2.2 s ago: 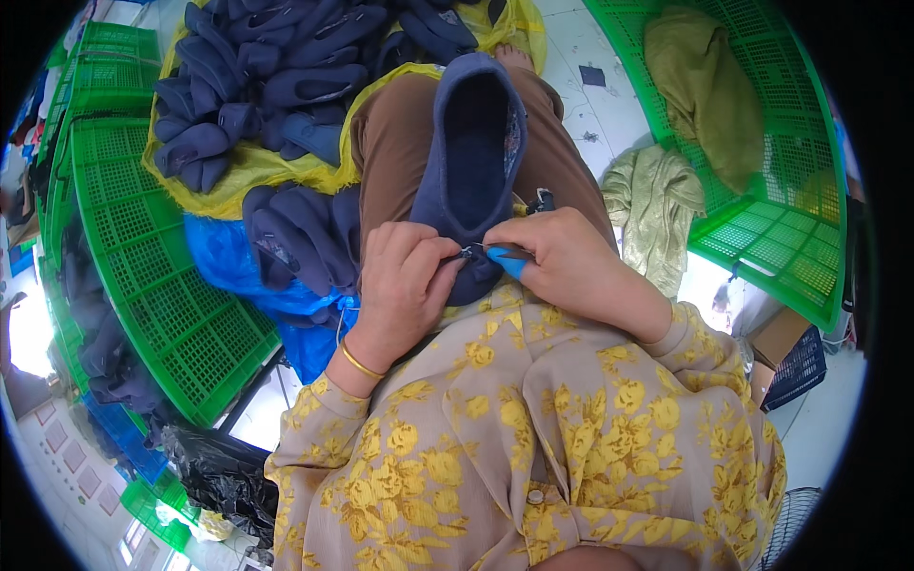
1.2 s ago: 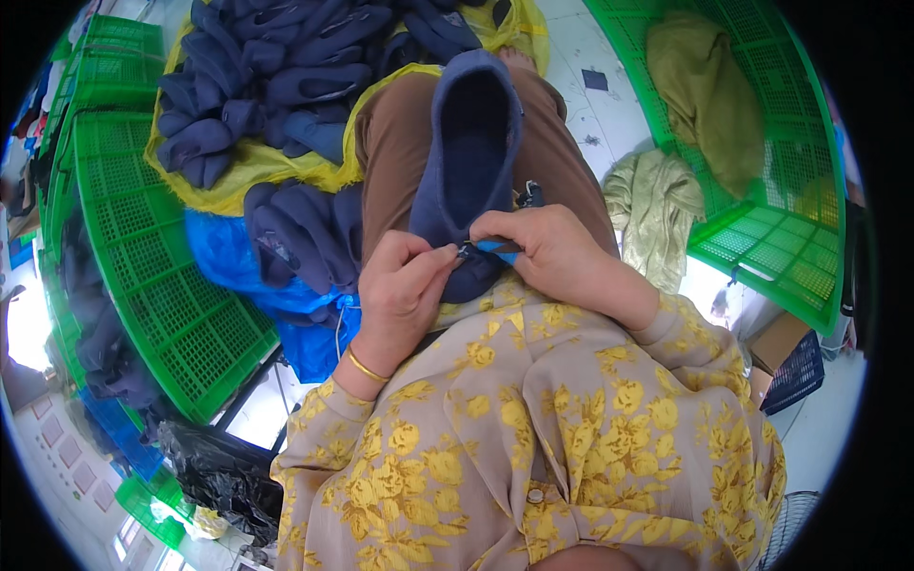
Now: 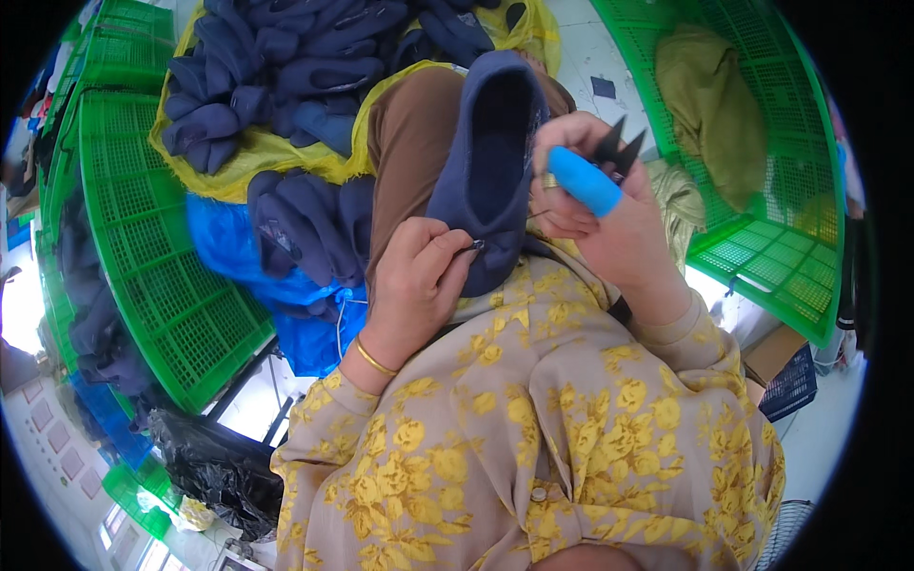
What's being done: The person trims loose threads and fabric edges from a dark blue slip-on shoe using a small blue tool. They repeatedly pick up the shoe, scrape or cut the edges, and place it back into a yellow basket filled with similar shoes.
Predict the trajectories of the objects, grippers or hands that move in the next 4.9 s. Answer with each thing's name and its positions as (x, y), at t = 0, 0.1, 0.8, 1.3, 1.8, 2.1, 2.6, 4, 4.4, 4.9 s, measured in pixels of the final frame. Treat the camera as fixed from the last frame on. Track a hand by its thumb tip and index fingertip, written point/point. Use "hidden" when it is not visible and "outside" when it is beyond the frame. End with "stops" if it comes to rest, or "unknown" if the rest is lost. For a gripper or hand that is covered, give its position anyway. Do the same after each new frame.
dark blue slip-on shoe with bow: (488, 171) (489, 172) (487, 173) (486, 173) (485, 174) (484, 171) (482, 169) (489, 158) (500, 160) (495, 143)
small black thread snips: (608, 160) (592, 185) (525, 266) (493, 267) (504, 267) (502, 269) (489, 268) (511, 190) (524, 183) (626, 183)
left hand: (463, 258)/(464, 242) (464, 257)/(465, 241) (458, 256)/(456, 241) (457, 259)/(456, 246) (460, 267)/(459, 250) (458, 265)/(456, 250) (455, 266)/(453, 253) (467, 262)/(472, 250) (448, 219)/(470, 198) (510, 182)/(490, 174)
right hand: (556, 165)/(546, 165) (534, 201)/(523, 197) (522, 274)/(505, 250) (501, 269)/(497, 256) (524, 272)/(504, 251) (518, 277)/(501, 253) (500, 270)/(495, 249) (481, 231)/(462, 219) (487, 184)/(482, 184) (585, 166)/(581, 156)

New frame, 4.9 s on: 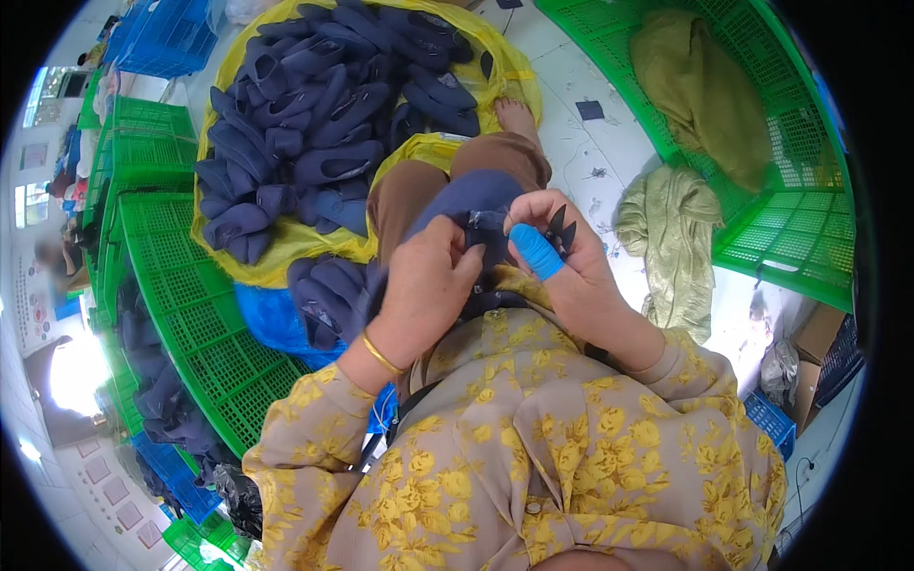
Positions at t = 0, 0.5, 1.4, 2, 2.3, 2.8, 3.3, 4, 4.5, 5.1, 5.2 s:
dark blue slip-on shoe with bow: (446, 228) (471, 271) (484, 277) (498, 280) (498, 285) (498, 272) (489, 283) stops
small black thread snips: (558, 237) (566, 255) (571, 293) (563, 305) (577, 324) (579, 311) (584, 277) (550, 277) (553, 276) (549, 270) (548, 269)
left hand: (478, 252)/(459, 250) (477, 203)/(477, 215) (477, 232)/(484, 226) (495, 199)/(497, 218) (501, 205)/(497, 227) (523, 278)/(516, 257) (496, 250)/(497, 242) (497, 248)/(497, 241) (498, 245)/(499, 237) (497, 244)/(499, 227) (498, 244)/(500, 227)
right hand: (515, 234)/(510, 226) (535, 256)/(532, 252) (544, 290)/(561, 291) (537, 305)/(555, 303) (558, 332)/(568, 321) (556, 318)/(561, 312) (566, 276)/(563, 268) (532, 279)/(526, 274) (541, 282)/(527, 267) (533, 288)/(529, 261) (530, 287)/(532, 261)

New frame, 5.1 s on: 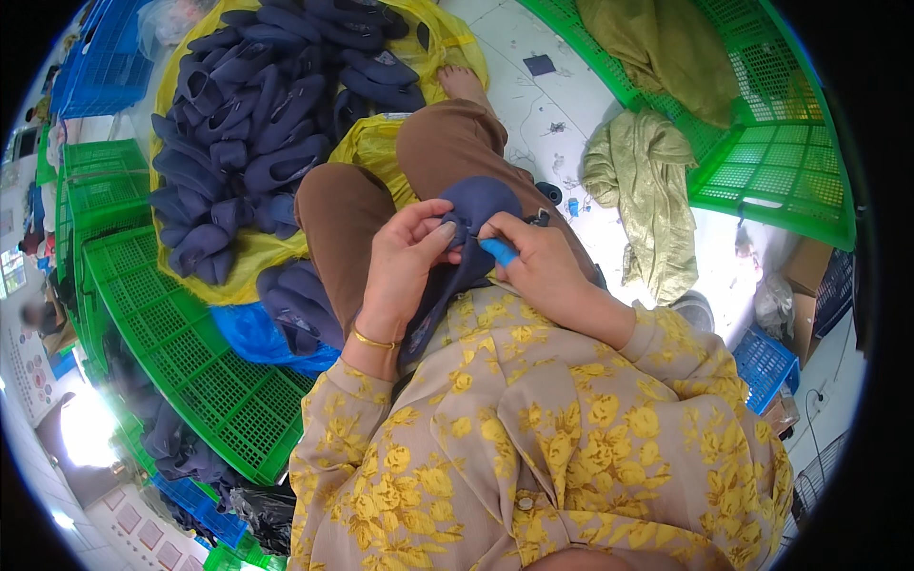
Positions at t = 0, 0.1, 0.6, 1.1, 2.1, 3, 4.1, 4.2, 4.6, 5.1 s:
dark blue slip-on shoe with bow: (448, 274) (448, 274) (445, 278) (447, 280) (450, 286) (454, 266) (448, 277) (451, 274) (452, 256) (455, 259)
small black thread snips: (511, 243) (511, 241) (476, 232) (484, 200) (486, 214) (507, 343) (510, 217) (495, 236) (529, 221) (523, 229)
left hand: (450, 225)/(450, 206) (451, 225)/(451, 205) (457, 230)/(450, 206) (456, 235)/(449, 207) (464, 240)/(454, 216) (465, 230)/(452, 235) (463, 241)/(460, 238) (456, 239)/(456, 237) (449, 235)/(444, 234) (459, 237)/(455, 227)
right hand: (497, 265)/(488, 237) (494, 264)/(491, 236) (471, 242)/(470, 219) (463, 240)/(445, 231) (469, 248)/(442, 240) (501, 347)/(465, 338) (484, 249)/(461, 233) (484, 239)/(468, 222) (507, 227)/(500, 211) (508, 235)/(498, 219)

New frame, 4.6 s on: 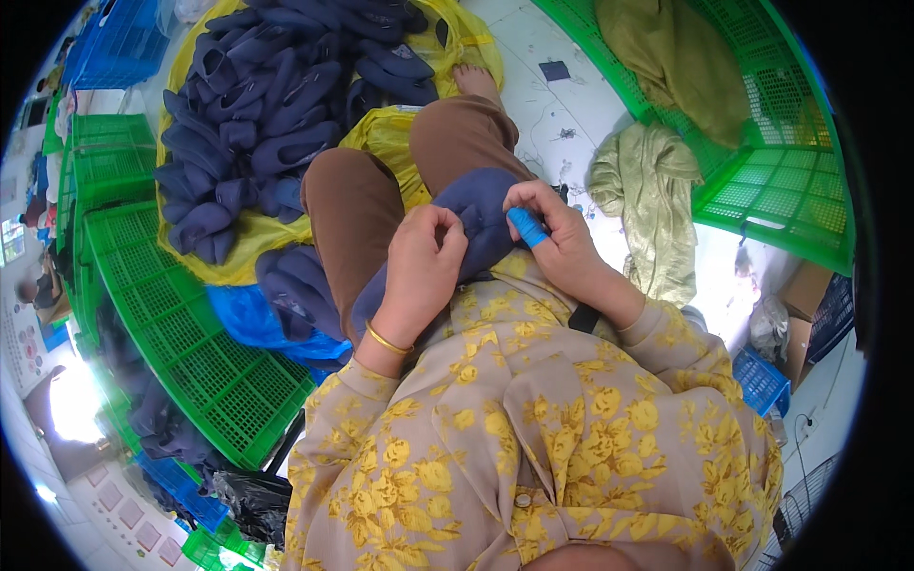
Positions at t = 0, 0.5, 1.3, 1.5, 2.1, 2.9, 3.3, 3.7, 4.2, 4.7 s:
dark blue slip-on shoe with bow: (457, 248) (460, 252) (456, 252) (456, 252) (450, 253) (442, 256) (446, 256) (370, 220) (323, 289) hidden
small black thread snips: (537, 218) (530, 226) (532, 242) (511, 248) (500, 237) (527, 255) (538, 242) (480, 228) (474, 251) (497, 236)
left hand: (455, 227)/(451, 226) (466, 230)/(463, 220) (470, 245)/(464, 243) (471, 244)/(467, 242) (471, 245)/(469, 243) (458, 189)/(459, 176) (411, 248)/(405, 221) (341, 243)/(326, 258) (297, 312)/(290, 321) (171, 394)/(174, 389)
right hand: (514, 223)/(509, 207) (515, 231)/(506, 214) (525, 268)/(515, 232) (525, 269)/(525, 246) (517, 259)/(518, 243) (526, 259)/(502, 244) (518, 248)/(511, 233) (450, 241)/(447, 230) (452, 261)/(447, 255) (477, 242)/(476, 241)

